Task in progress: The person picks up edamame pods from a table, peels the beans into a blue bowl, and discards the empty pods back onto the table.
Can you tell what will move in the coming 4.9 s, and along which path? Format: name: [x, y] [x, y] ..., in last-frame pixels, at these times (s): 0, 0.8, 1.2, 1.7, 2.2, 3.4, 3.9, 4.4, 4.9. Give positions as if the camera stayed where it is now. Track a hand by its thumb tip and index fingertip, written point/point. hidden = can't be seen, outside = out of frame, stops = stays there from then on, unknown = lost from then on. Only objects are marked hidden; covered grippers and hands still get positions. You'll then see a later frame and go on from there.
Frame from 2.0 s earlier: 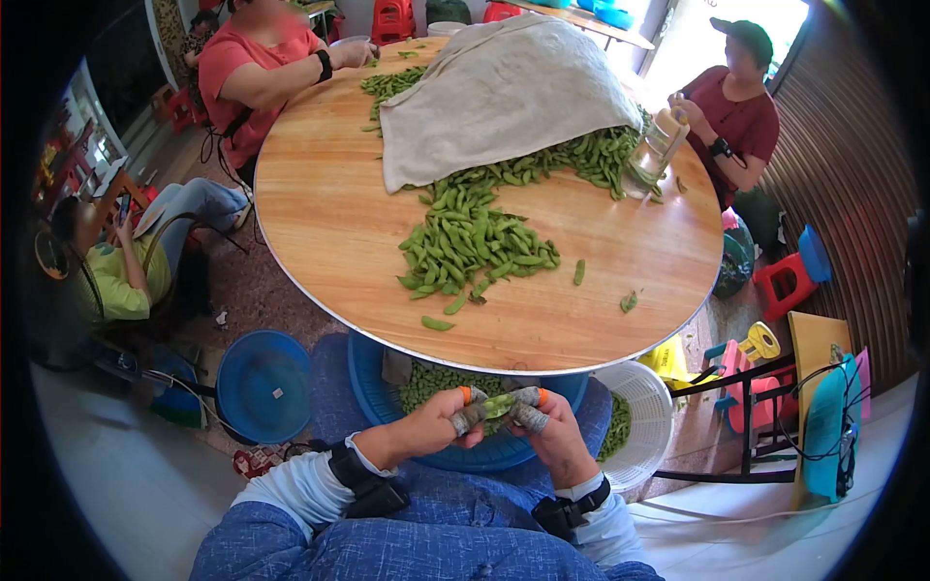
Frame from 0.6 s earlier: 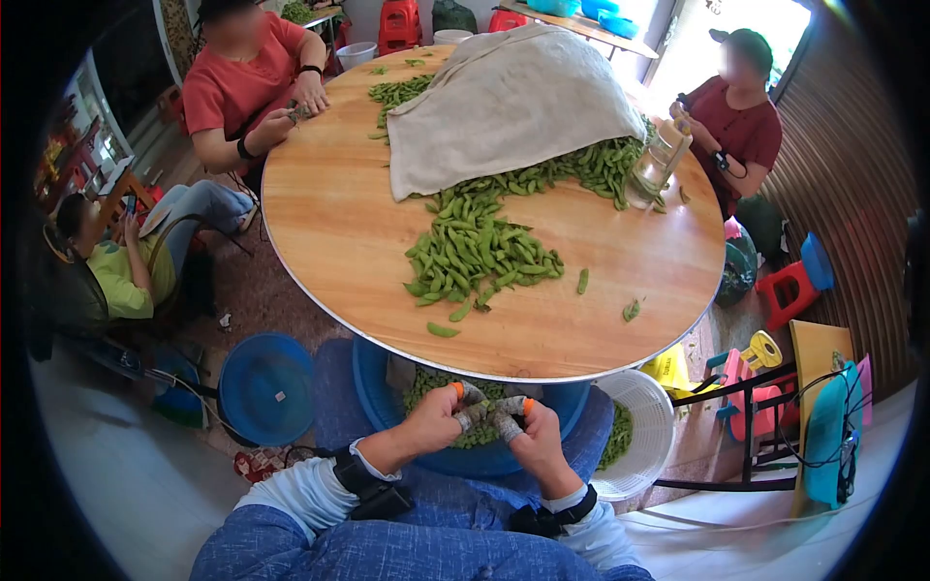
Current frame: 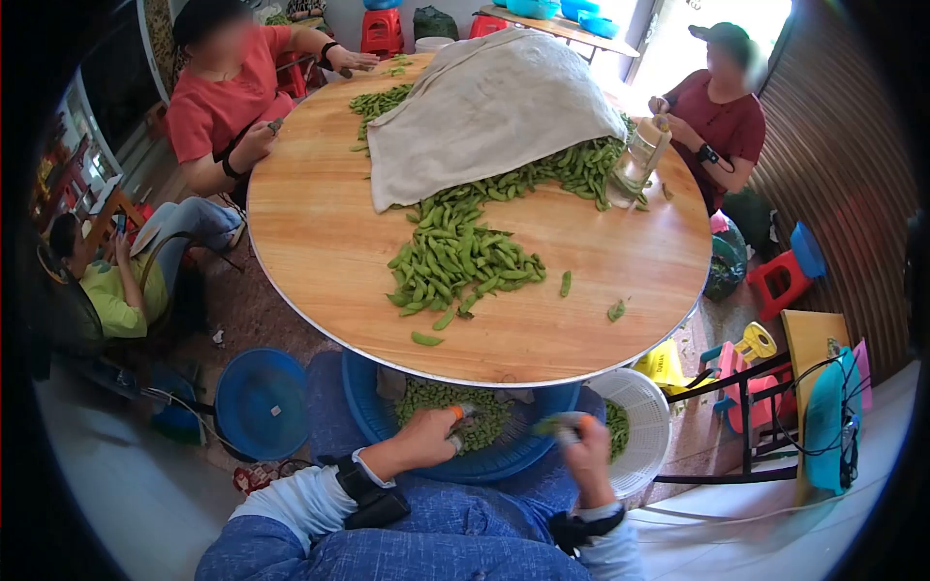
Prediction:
green edamame pod: [426, 338] [426, 338] [428, 341] [478, 411] [480, 414] [480, 413] [477, 417] [485, 416] hidden
left hand: [460, 431]/[473, 416] [403, 342]/[417, 322] [411, 345]/[418, 330] [468, 414]/[468, 407] [472, 421]/[471, 415] [464, 403]/[476, 415] [474, 420]/[478, 423] [454, 423]/[461, 418] [442, 299]/[433, 294]
right hand: [557, 428]/[556, 418] [613, 310]/[607, 293] [660, 393]/[662, 382] [492, 420]/[480, 413] [492, 420]/[483, 416] [497, 424]/[487, 410] [487, 427]/[476, 415] [497, 421]/[493, 414] [631, 440]/[633, 437]

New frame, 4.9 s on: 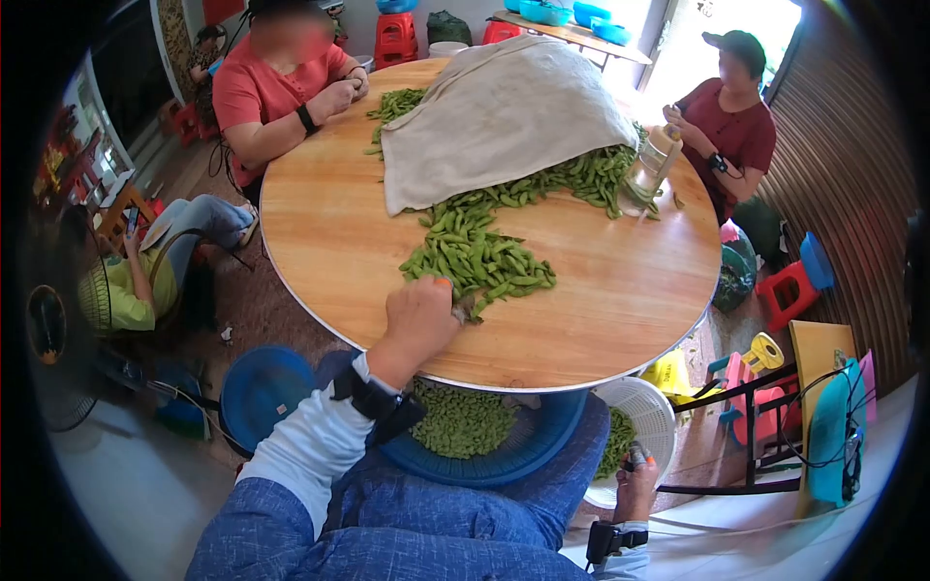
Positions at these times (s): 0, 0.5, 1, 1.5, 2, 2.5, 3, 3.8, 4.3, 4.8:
green edamame pod: hidden [454, 312] [499, 370] [503, 390] [504, 397] [496, 403] [477, 416] hidden hidden hidden
dark withered pod scrap: [475, 320] [475, 320] [475, 320] [475, 320] [475, 320] [475, 320] [475, 320] [475, 320] [471, 344] [467, 340]
left hand: [453, 303]/[444, 298] [452, 313]/[450, 305] [492, 379]/[496, 365] [475, 409]/[485, 387] [477, 411]/[476, 402] [481, 421]/[486, 405] [466, 424]/[474, 418] [468, 308]/[469, 303] [466, 325]/[467, 319] [478, 316]/[473, 308]
right hand: [636, 448]/[638, 445] [591, 422]/[587, 411] [520, 370]/[510, 359] [516, 406]/[508, 394] [517, 403]/[507, 400] [502, 416]/[494, 399] [489, 430]/[484, 419] [627, 436]/[628, 430] [548, 400]/[546, 382] [529, 393]/[524, 376]

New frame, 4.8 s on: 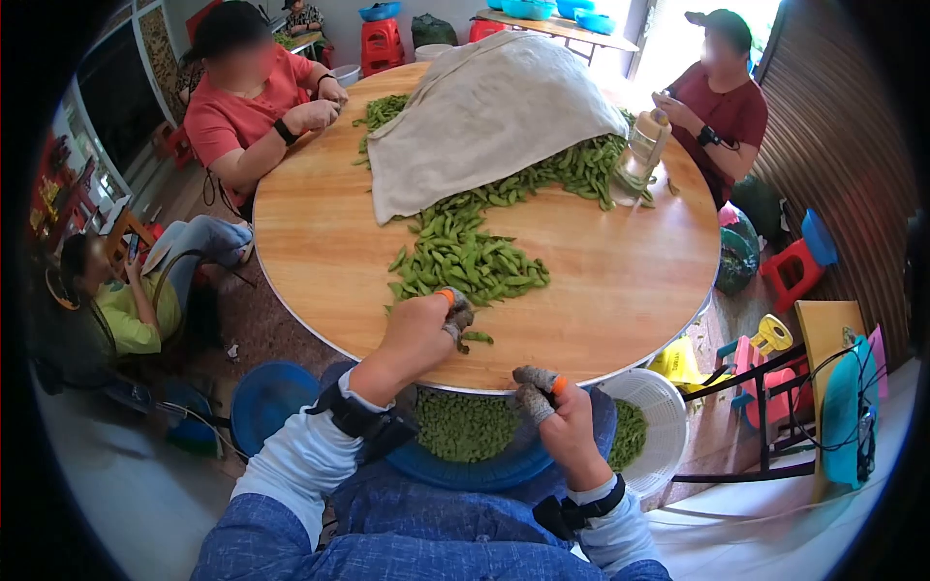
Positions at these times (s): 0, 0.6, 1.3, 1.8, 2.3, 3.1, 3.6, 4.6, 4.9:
green edamame pod: [465, 311] [494, 399] [493, 409] [494, 413] [488, 416] [482, 424] [479, 428] hidden hidden
curved green edamame pod: [477, 337] [477, 337] [477, 337] [477, 337] [477, 337] [477, 337] [477, 337] [502, 403] [502, 416]
left hand: [468, 320]/[463, 312] [491, 415]/[500, 409] [459, 433]/[470, 416] [463, 441]/[466, 424] [479, 440]/[485, 418] [469, 427]/[475, 419] [469, 436]/[474, 431] [494, 400]/[495, 411] [496, 423]/[497, 431]
right hand: [524, 396]/[519, 378] [509, 411]/[499, 394] [508, 418]/[496, 407] [504, 415]/[496, 412] [499, 419]/[491, 405] [495, 439]/[487, 425] [493, 441]/[489, 429] [518, 421]/[505, 403] [516, 427]/[504, 415]

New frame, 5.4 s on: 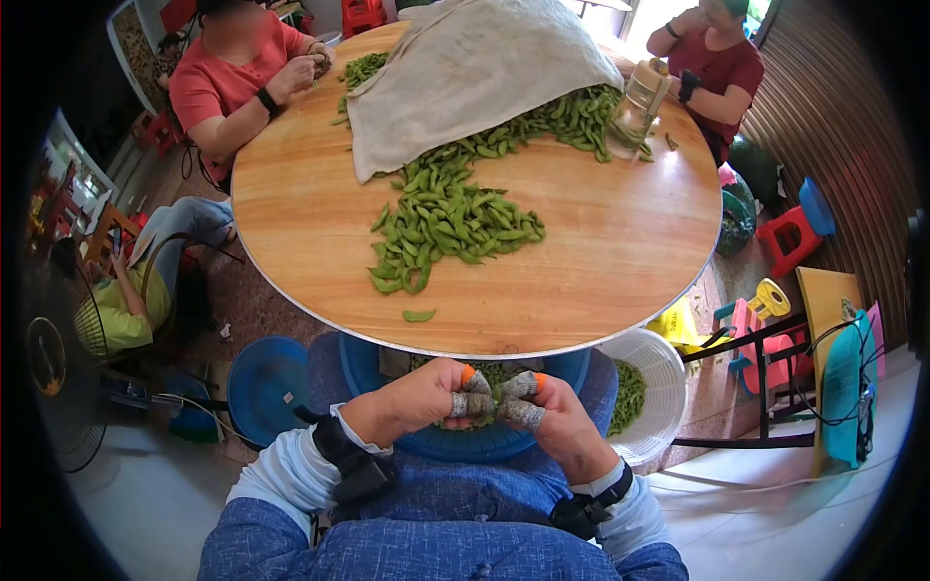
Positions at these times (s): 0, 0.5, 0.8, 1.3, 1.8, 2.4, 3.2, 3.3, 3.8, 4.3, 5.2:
green edamame pod: [418, 315] [418, 315] [418, 315] [418, 315] [418, 315] [418, 315] [420, 316] [430, 324] [470, 325] stops
curved green edamame pod: [496, 395] [499, 388] [497, 388] [494, 392] [492, 392] [490, 398] [664, 416] [666, 425] hidden hidden hidden
left hand: [493, 404]/[485, 412] [465, 416]/[484, 390] [469, 408]/[478, 386] [469, 407]/[487, 387] [459, 411]/[476, 391] [480, 400]/[488, 396] [415, 321]/[406, 310] [431, 323]/[422, 314] [413, 285]/[393, 282] [408, 291]/[404, 279] [401, 286]/[400, 277]
right hand: [507, 407]/[493, 390] [508, 395]/[499, 377] [509, 392]/[498, 380] [505, 400]/[495, 387] [499, 396]/[489, 385] [499, 405]/[492, 392] [671, 403]/[671, 397] [672, 411]/[672, 407] [597, 399]/[595, 389] [485, 367]/[480, 349] [486, 370]/[479, 351]

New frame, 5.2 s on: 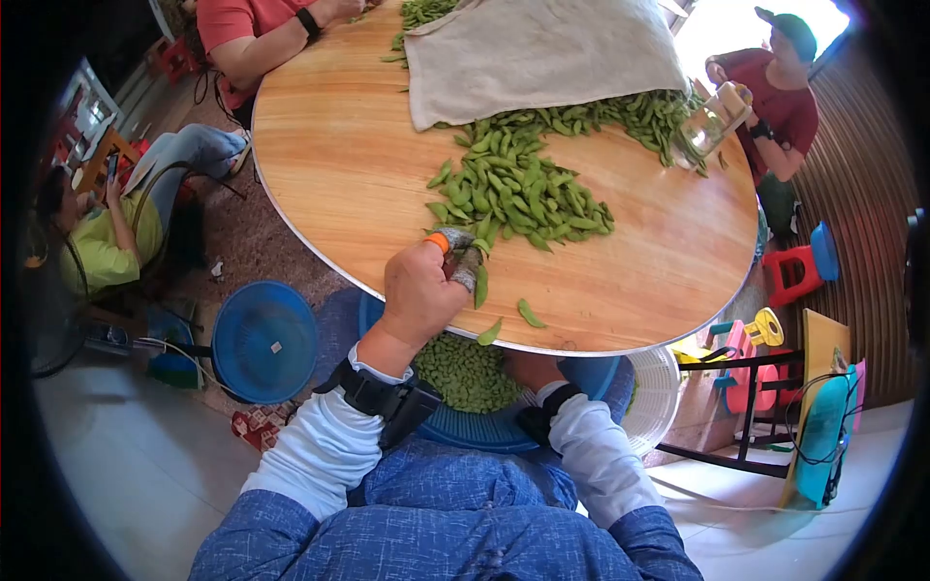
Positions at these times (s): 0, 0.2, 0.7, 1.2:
right hand: [509, 352]/[504, 331] [523, 356]/[523, 334] [645, 398]/[657, 380] [542, 331]/[545, 314]

